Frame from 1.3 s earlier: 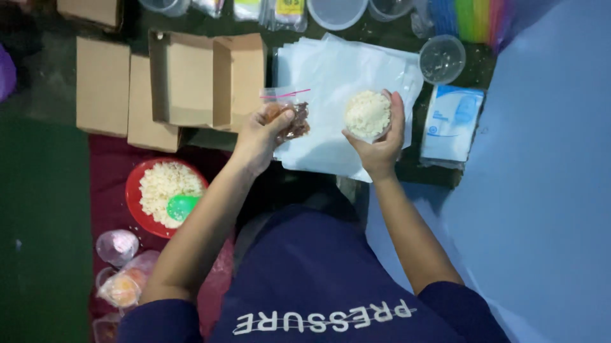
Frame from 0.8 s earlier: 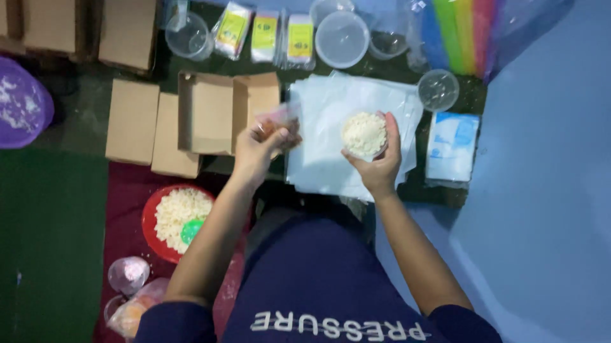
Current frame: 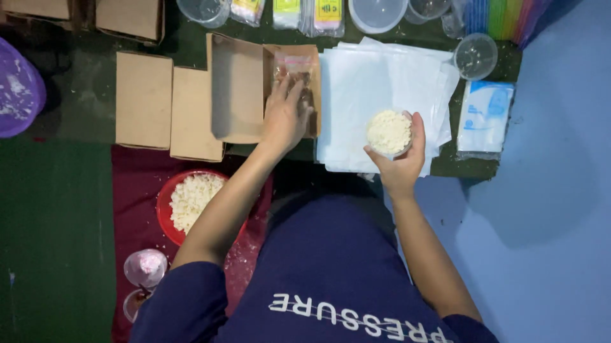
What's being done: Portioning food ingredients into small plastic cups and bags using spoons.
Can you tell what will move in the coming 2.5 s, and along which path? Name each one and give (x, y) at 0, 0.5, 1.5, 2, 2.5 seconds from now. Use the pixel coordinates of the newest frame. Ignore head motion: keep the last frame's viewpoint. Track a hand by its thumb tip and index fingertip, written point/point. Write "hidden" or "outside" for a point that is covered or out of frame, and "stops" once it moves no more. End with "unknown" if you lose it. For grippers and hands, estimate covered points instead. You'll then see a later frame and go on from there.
plastic cup of rice: (389, 132) (405, 126) (377, 106) stops
left hand: (309, 109)/(300, 83) (332, 125)/(323, 97) (354, 168)/(365, 152) (361, 162)/(355, 122) (354, 168)/(349, 124)
right hand: (363, 147)/(418, 117) (384, 143)/(440, 110) (366, 118)/(388, 92) (403, 116)/(418, 89) (415, 107)/(436, 84)

